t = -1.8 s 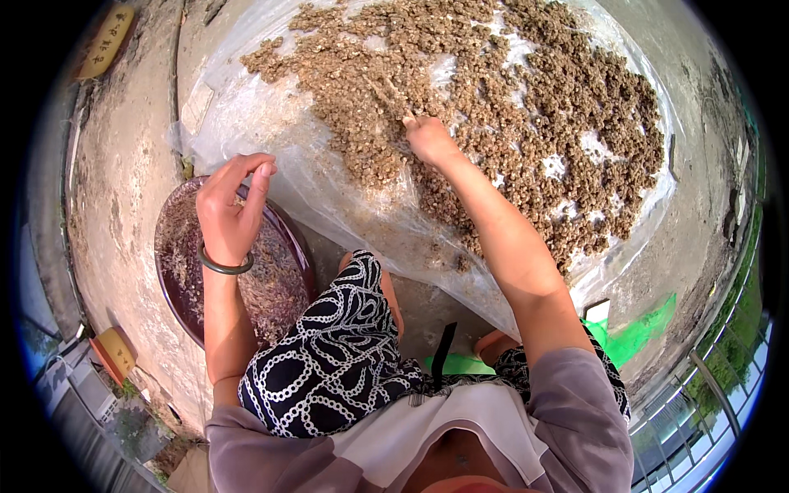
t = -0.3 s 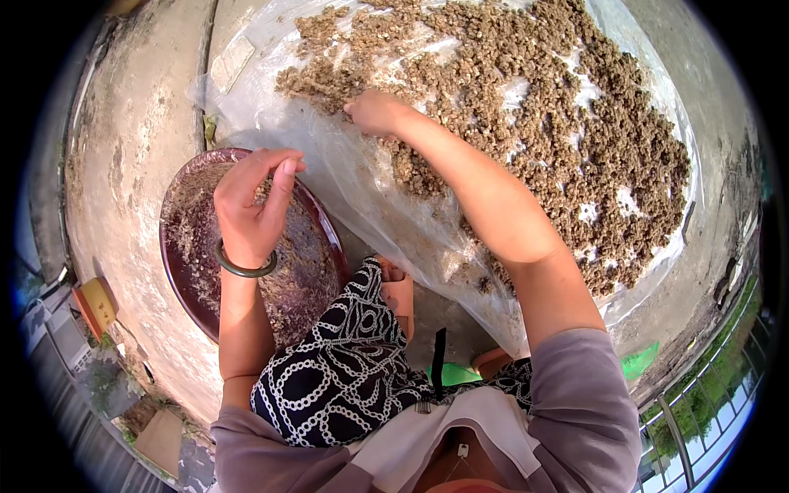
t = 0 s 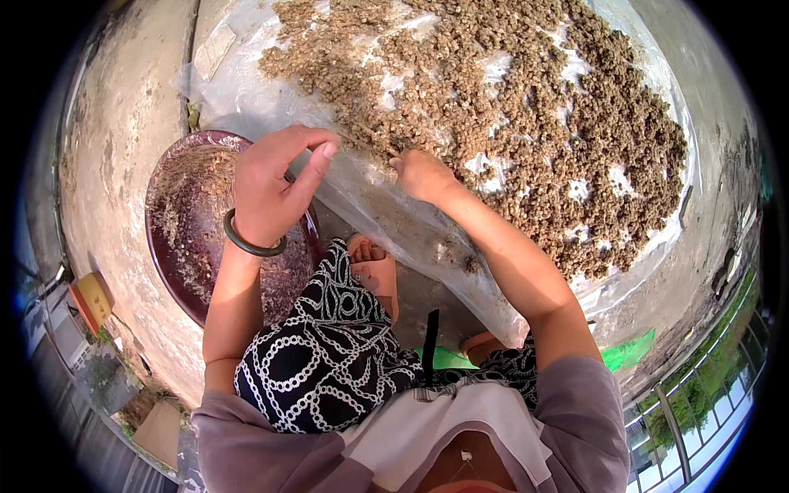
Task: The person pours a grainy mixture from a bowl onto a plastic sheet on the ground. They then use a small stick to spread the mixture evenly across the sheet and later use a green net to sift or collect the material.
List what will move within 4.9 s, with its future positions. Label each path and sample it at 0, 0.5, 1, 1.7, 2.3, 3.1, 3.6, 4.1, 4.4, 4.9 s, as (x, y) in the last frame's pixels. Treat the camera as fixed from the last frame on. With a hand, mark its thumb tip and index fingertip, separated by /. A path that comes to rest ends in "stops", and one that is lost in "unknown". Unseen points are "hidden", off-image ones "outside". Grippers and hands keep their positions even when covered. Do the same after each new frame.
pair of wooden chopsticks: (374, 148) (463, 210) (472, 208) (507, 242) (510, 261) (494, 228) (460, 214) (465, 165) (529, 89) (542, 244)
left hand: (331, 151)/(333, 143) (414, 286)/(417, 258) (391, 284)/(390, 277) (437, 327)/(448, 302) (424, 339)/(441, 325) (421, 328)/(425, 323) (408, 299)/(406, 294) (406, 304)/(401, 299) (405, 310)/(404, 299) (449, 335)/(467, 329)
right hand: (396, 161)/(408, 171) (498, 232)/(508, 236) (510, 221)/(517, 219) (539, 269)/(546, 268) (528, 294)/(534, 294) (517, 265)/(524, 263) (496, 225)/(494, 217) (491, 173)/(496, 176) (547, 119)/(545, 121) (561, 278)/(563, 279)

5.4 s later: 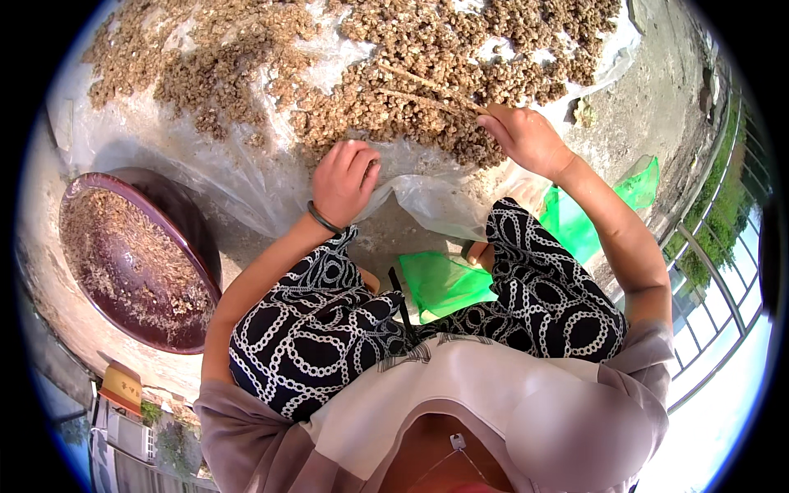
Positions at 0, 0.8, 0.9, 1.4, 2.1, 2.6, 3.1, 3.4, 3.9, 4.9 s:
pair of wooden chopsticks: (430, 94) (443, 83) (448, 79) (502, 99) (459, 161) (458, 100) (478, 191) (481, 174) (458, 213) (407, 152)
left hand: (383, 177)/(384, 166) (506, 239)/(507, 233) (508, 258)/(507, 252) (498, 231)/(486, 235) (467, 244)/(464, 238) (466, 267)/(464, 266) (467, 293)/(454, 281) (437, 254)/(416, 260) (350, 224)/(349, 230) (354, 251)/(355, 258)
right hand: (483, 120)/(496, 125) (493, 99)/(499, 96) (498, 98)/(501, 98) (538, 131)/(544, 135) (491, 166)/(501, 161) (502, 126)/(514, 129) (510, 194)/(517, 185) (519, 177)/(525, 174) (504, 209)/(502, 197) (448, 148)/(458, 143)

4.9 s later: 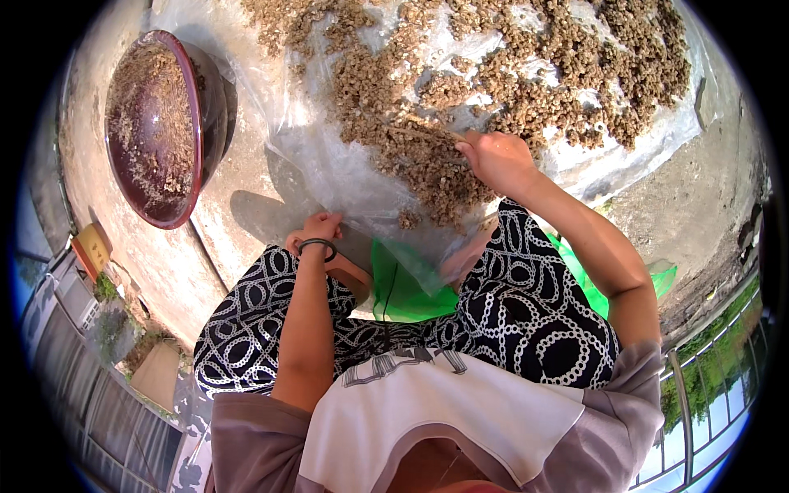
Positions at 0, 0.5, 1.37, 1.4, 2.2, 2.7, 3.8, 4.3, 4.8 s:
pair of wooden chopsticks: (422, 132) (392, 105) (375, 114) (382, 124) (486, 190) (559, 210) (620, 148) (635, 25) (605, 130)
left hand: (341, 214)/(339, 222) (318, 190)/(309, 201) (342, 201)/(330, 191) (343, 201)/(331, 190) (327, 241)/(311, 213) (344, 261)/(335, 227) (355, 251)/(348, 219) (359, 245)/(349, 213) (360, 237)/(355, 202)
right hand: (460, 143)/(474, 147) (442, 119)/(447, 123) (420, 117)/(433, 120) (427, 124)/(440, 126) (521, 212)/(531, 217) (580, 225)/(585, 233) (621, 170)/(615, 182) (639, 49)/(637, 60) (610, 162)/(603, 173)

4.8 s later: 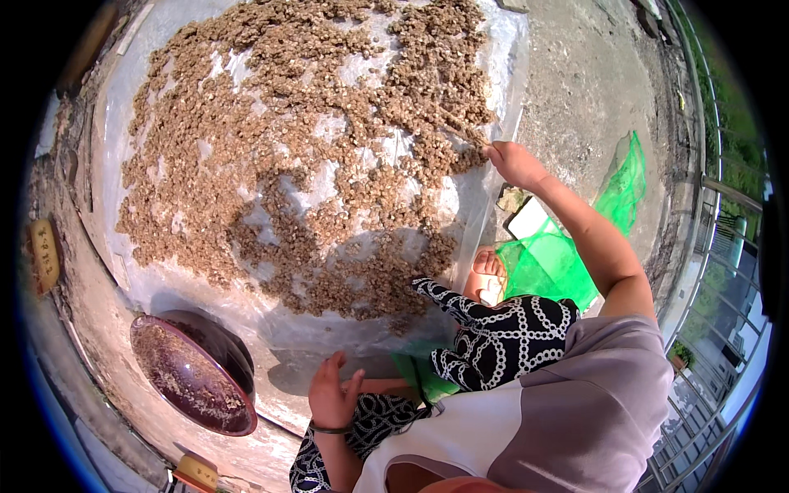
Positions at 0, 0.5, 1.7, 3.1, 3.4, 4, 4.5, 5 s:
pair of wooden chopsticks: (461, 128) (406, 130) (274, 199) (224, 277) (264, 294) (242, 305) (239, 312) (236, 317)
left hand: (360, 372)/(341, 354) (364, 375)/(345, 358) (326, 414)/(295, 396) (335, 439)/(305, 418) (327, 439)/(298, 418) (245, 387)/(235, 393) (220, 402)/(217, 410) (232, 391)/(226, 397)
right hand: (485, 148)/(494, 157) (452, 145)/(467, 150) (300, 194)/(319, 187) (236, 273)/(248, 262) (276, 290)/(289, 277) (253, 301)/(267, 291) (264, 305)/(264, 300) (258, 311)/(260, 307)

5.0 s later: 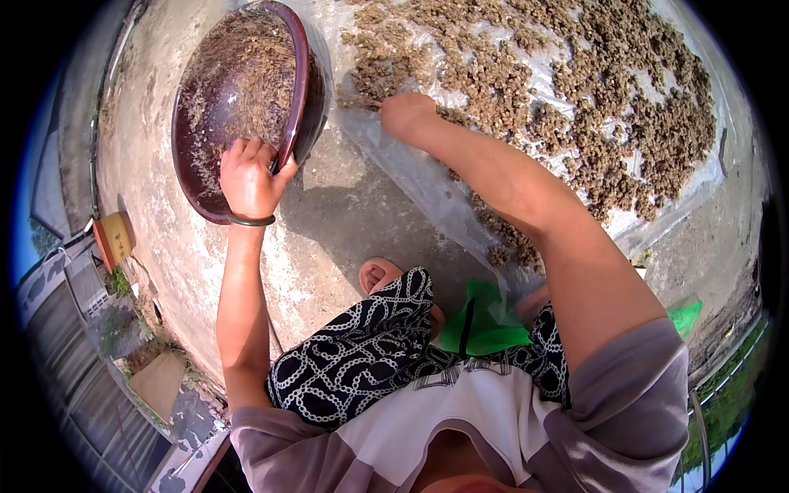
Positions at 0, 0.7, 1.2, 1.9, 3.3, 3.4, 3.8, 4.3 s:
pair of wooden chopsticks: (364, 102) (416, 77) (471, 96) (462, 116) (441, 67) (428, 52) (463, 127) (525, 169)
maroon basin: (247, 111) (259, 112) (262, 110) (245, 98) (259, 94) stops
left hand: (291, 157)/(275, 156) (324, 165)/(299, 141) (312, 167)/(291, 149) (253, 141)/(240, 159) (404, 189)/(407, 155) (402, 216)/(412, 176) (387, 240)/(397, 203) (406, 262)/(428, 229)
right hand: (396, 119)/(394, 119) (444, 91)/(455, 102) (487, 114)/(501, 144) (481, 154)/(482, 145) (463, 94)/(467, 92) (460, 87)/(461, 81) (528, 158)/(512, 141) (585, 203)/(572, 185)

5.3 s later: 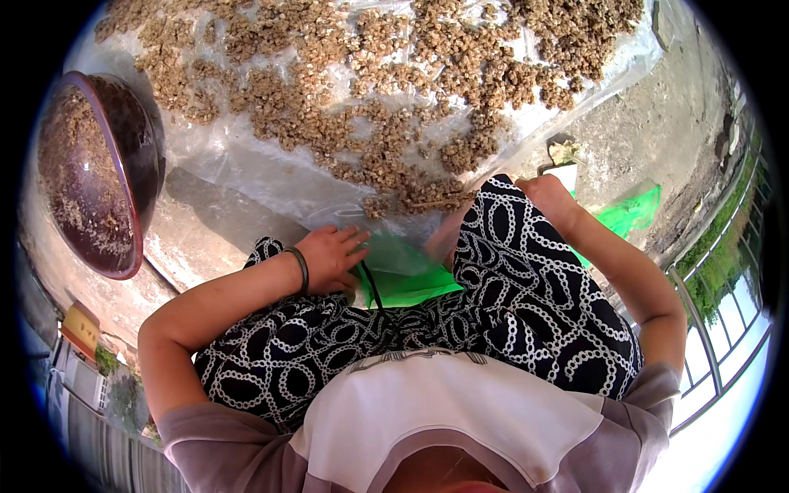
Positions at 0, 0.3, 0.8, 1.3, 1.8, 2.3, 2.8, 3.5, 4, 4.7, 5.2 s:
pair of wooden chopsticks: (454, 198) (421, 187) (431, 174) (542, 170) (537, 158) (560, 107) (440, 24) outside (679, 36) hidden hidden
left hand: (343, 284)/(365, 249) (330, 288)/(351, 254) (326, 289)/(346, 255) (323, 287)/(343, 251) (326, 284)/(341, 248) (311, 273)/(319, 234) (289, 290)/(264, 230) (334, 287)/(319, 226) (311, 386)/(306, 375) unknown
right hand: (520, 208)/(525, 203) (495, 204)/(476, 183) (511, 191)/(489, 168) (584, 175)/(580, 173) (586, 175)/(581, 168) (610, 146)/(607, 143) (530, 53)/(523, 44) (520, 28)/(511, 11) (700, 195)/(639, 155) unknown

